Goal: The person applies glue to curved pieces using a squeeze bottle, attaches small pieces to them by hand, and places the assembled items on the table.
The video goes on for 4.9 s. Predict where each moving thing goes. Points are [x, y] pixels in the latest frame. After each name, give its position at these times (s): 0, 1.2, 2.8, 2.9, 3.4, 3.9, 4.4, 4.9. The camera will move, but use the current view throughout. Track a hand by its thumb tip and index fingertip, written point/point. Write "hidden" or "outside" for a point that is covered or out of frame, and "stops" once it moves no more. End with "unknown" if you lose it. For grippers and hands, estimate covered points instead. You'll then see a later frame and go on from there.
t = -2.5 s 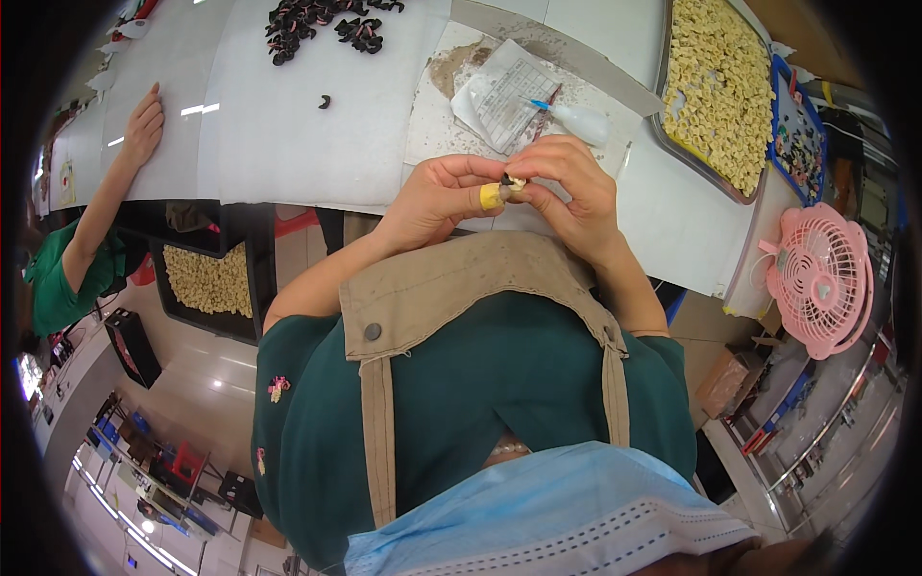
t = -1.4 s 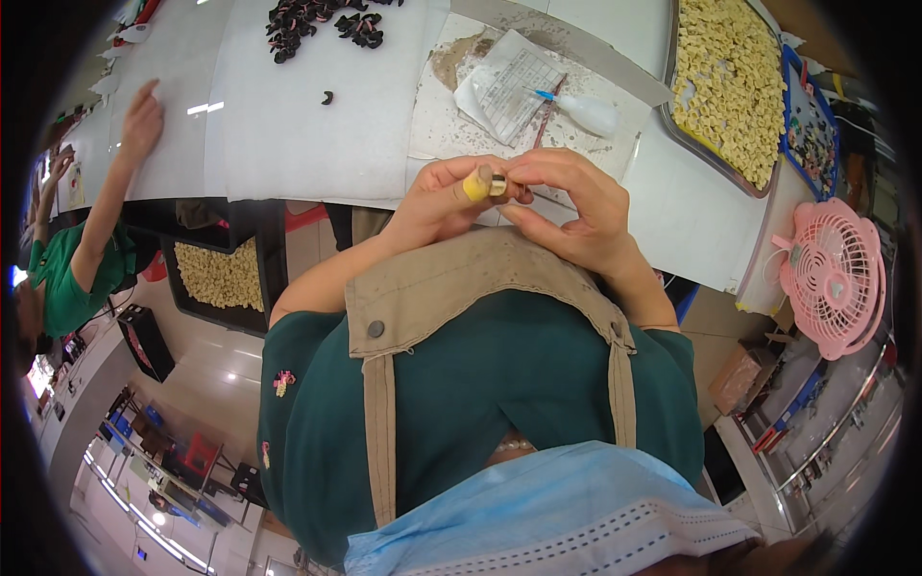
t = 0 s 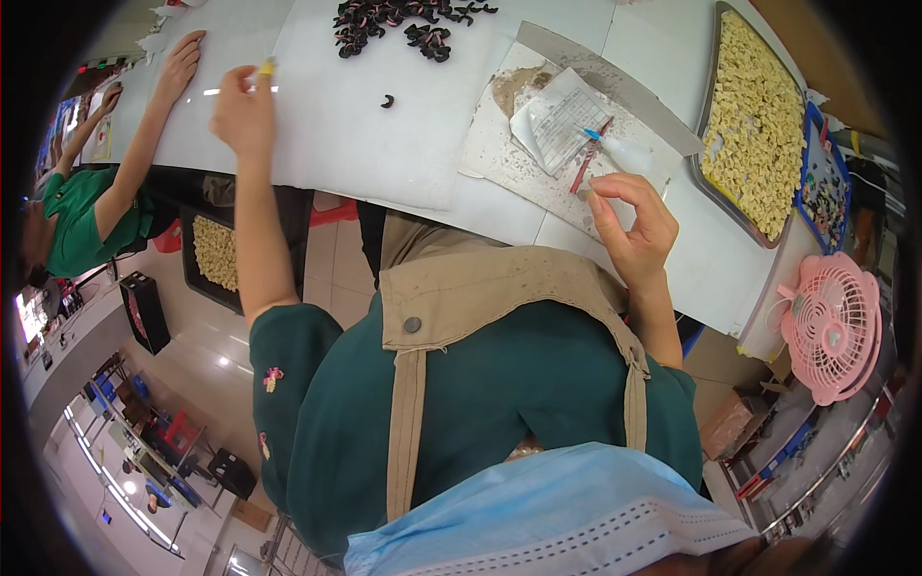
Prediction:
glue squeeze bottle with blue nozzle: [622, 154] [636, 174] [610, 252] [610, 252] [635, 174] [628, 161] stops
black curved piece: [268, 66] [235, 79] hidden hidden hidden hidden hidden hidden
small cream piece: [268, 63] [232, 80] hidden hidden hidden hidden hidden hidden
black curved piece: [389, 101] [522, 191] [540, 204] [540, 204] [533, 196] [538, 203] [550, 201] [559, 220]
small cream piece: hidden hidden hidden hidden hidden hidden [635, 203] [569, 225]
left hand: [272, 71]/[258, 68] [511, 199]/[515, 175] [526, 219]/[536, 190] [526, 219]/[536, 190] [521, 213]/[529, 186] [524, 218]/[536, 195] [537, 210]/[547, 187] [541, 221]/[555, 205]
right hand: [595, 196]/[603, 186] [622, 185]/[640, 179] [590, 248]/[612, 242] [590, 248]/[613, 243] [629, 180]/[639, 180] [736, 146]/[747, 149] [623, 208]/[629, 184] [564, 226]/[563, 194]

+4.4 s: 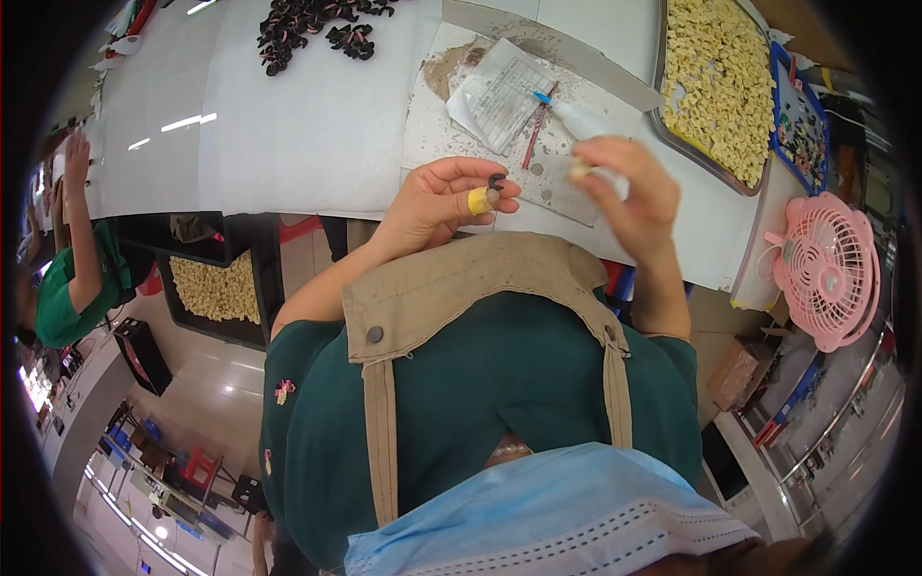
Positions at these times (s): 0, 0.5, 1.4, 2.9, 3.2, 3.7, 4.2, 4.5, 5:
black curved piece: [496, 181] [508, 197] [505, 221] [155, 106] stops
small cream piece: [579, 170] [513, 201] [512, 220] [154, 106] stops
black curved piece: hidden hidden hidden hidden hidden hidden hidden [376, 34] [476, 175]
pile of black curved pieces: [311, 26] [311, 26] [311, 26] [311, 26] [288, 36] [305, 47] stops
left hand: [488, 192]/[497, 166] [494, 204]/[508, 183] [497, 226]/[515, 203] [245, 61]/[241, 39] [411, 35]/outside [351, 179]/[341, 124] [336, 54]/[359, 45] [364, 39]/[373, 29] [472, 188]/[481, 159]
right hand: [582, 176]/[582, 149] [520, 205]/[511, 172] [511, 225]/[514, 204] [559, 162]/[565, 145] [559, 162]/[561, 148] [573, 153]/[578, 143] [578, 153]/[583, 143] [585, 148]/[589, 139] [574, 142]/[588, 123]

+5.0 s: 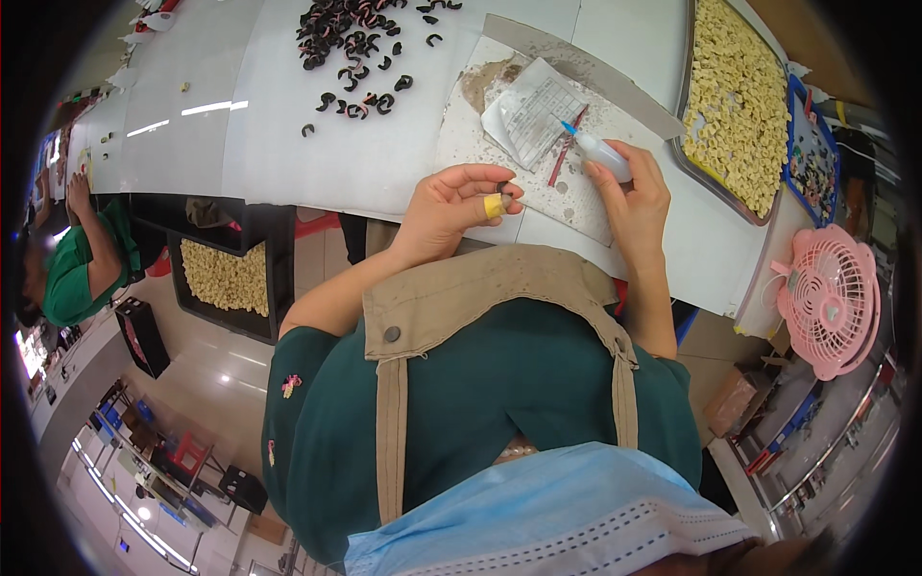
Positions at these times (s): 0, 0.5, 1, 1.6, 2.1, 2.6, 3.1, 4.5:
glue squeeze bottle with blue nozzle: [602, 154] [604, 235] [585, 240] [589, 248] [620, 203] [610, 148] stops
black curved piece: [503, 189] [510, 196] [511, 202] [512, 202] [507, 197] [513, 195] [518, 193] [537, 245]
small cream piece: hidden hidden hidden hidden hidden hidden [660, 136] [546, 245]
right hand: [596, 163]/[610, 146] [586, 234]/[603, 222] [562, 240]/[582, 226] [569, 248]/[585, 236] [612, 204]/[624, 197] [711, 140]/[715, 138] [660, 149]/[662, 126] [536, 256]/[554, 235]

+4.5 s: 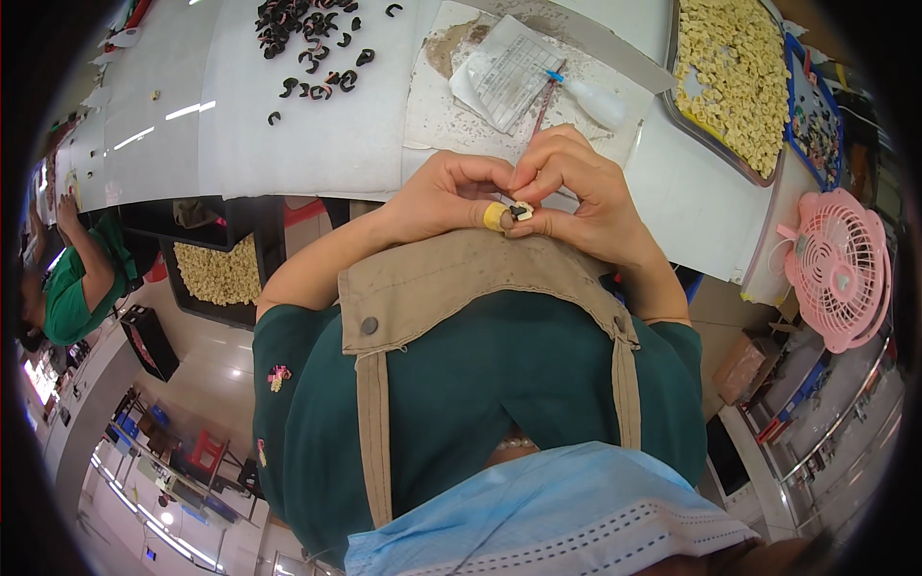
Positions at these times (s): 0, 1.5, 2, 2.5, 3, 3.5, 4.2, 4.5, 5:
glue squeeze bottle with blue nozzle: [594, 101] [594, 101] [594, 101] [593, 106] [588, 194] [564, 206] [584, 205] [593, 204] [575, 106]
black curved piece: [516, 212] [187, 107] [180, 112] stops
small cream piece: [524, 210] [188, 104] [177, 113] stops
black curved piece: hidden hidden hidden [468, 131] [481, 164] [490, 173] [489, 171] [485, 168] [475, 162]
left hand: [512, 217]/[528, 194] [194, 104]/[184, 98] [392, 13]/outside [459, 147]/[465, 119] [478, 180]/[483, 151] [482, 189]/[491, 159] [482, 190]/[491, 157] [477, 186]/[486, 155] [470, 182]/[478, 149]
right hand: [518, 224]/[536, 200] [564, 143]/[582, 112] [597, 142]/[603, 132] [591, 121]/[610, 98] [569, 197]/[590, 178] [543, 209]/[567, 191] unknown

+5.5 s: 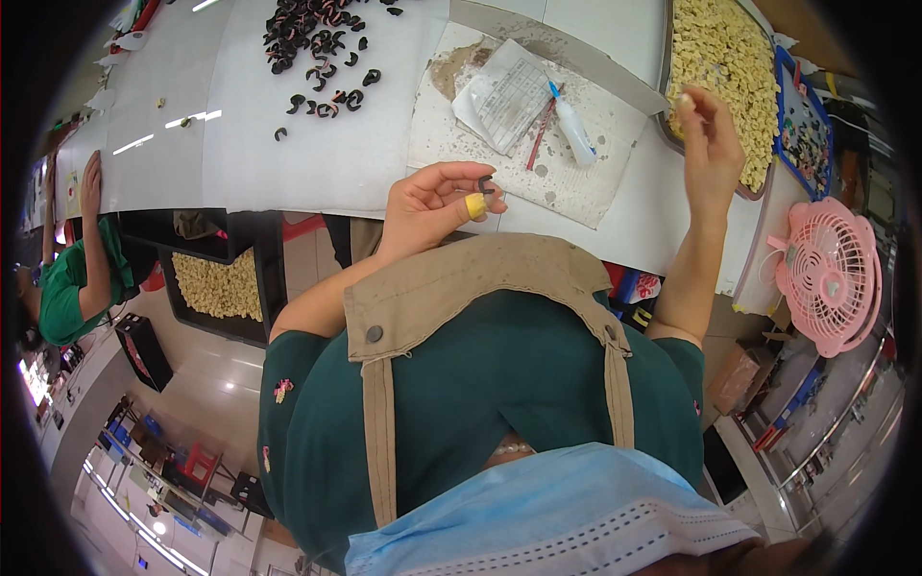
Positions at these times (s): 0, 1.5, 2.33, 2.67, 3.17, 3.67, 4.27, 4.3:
black curved piece: [484, 184] [525, 235] [492, 196] [490, 193] [175, 144] stops
small cream piece: [684, 98] [528, 239] [492, 200] [490, 197] [173, 146] stops
left hand: [477, 202]/[484, 169] [509, 237]/[523, 219] [476, 191]/[513, 185] [474, 185]/[512, 183] [184, 134]/[171, 133] [338, 69]/[353, 60] [344, 70]/[358, 51] [345, 71]/[360, 52]
right hand: [681, 106]/[686, 93] [525, 240]/[526, 221] [513, 201]/[515, 184] [513, 197]/[513, 183] [545, 176]/[562, 148] [566, 181]/[577, 169] [563, 150]/[583, 131] [564, 150]/[583, 131]

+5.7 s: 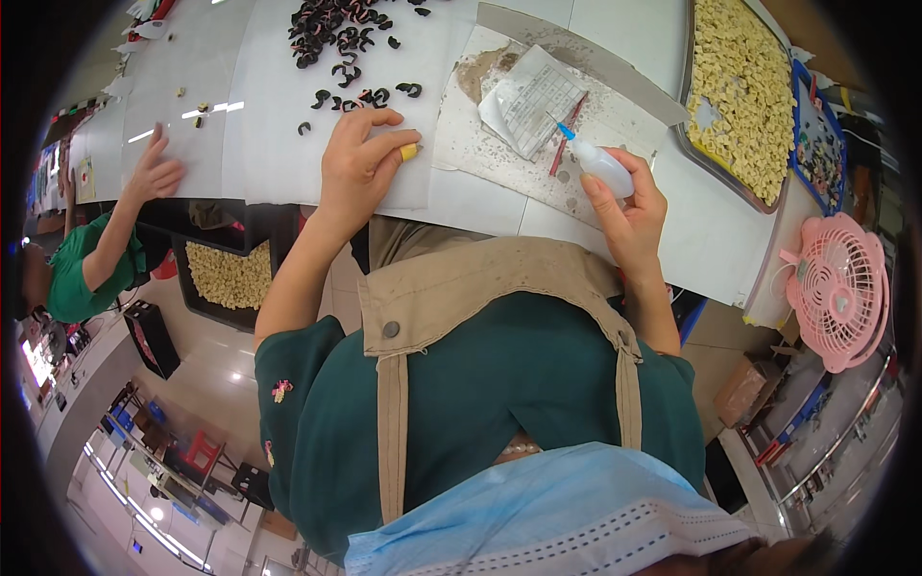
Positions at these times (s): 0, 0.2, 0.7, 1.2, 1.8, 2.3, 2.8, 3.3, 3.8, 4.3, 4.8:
glue squeeze bottle with blue nozzle: [602, 167] [602, 166] [619, 184] [604, 240] [590, 241] [586, 249] [619, 195] [613, 141] stops
black curved piece: [415, 143] [406, 132] [497, 186] [507, 204] [508, 205] [509, 207] [502, 202] [499, 197] [500, 186] [525, 191] [532, 222]
small cream piece: hidden hidden hidden hidden hidden hidden hidden hidden [699, 106] [537, 198] [539, 221]
left hand: [398, 150]/[407, 134] [398, 144]/[404, 124] [489, 204]/[494, 173] [503, 220]/[510, 192] unknown
right hand: [586, 179]/[601, 157] [587, 179]/[600, 155] [602, 190]/[617, 173] [584, 241]/[607, 223] [566, 241]/[586, 227] [564, 247]/[586, 232] [610, 192]/[625, 187] [728, 117]/[732, 112] [706, 116]/[706, 97] [545, 199]/[536, 172] [542, 227]/[546, 204]

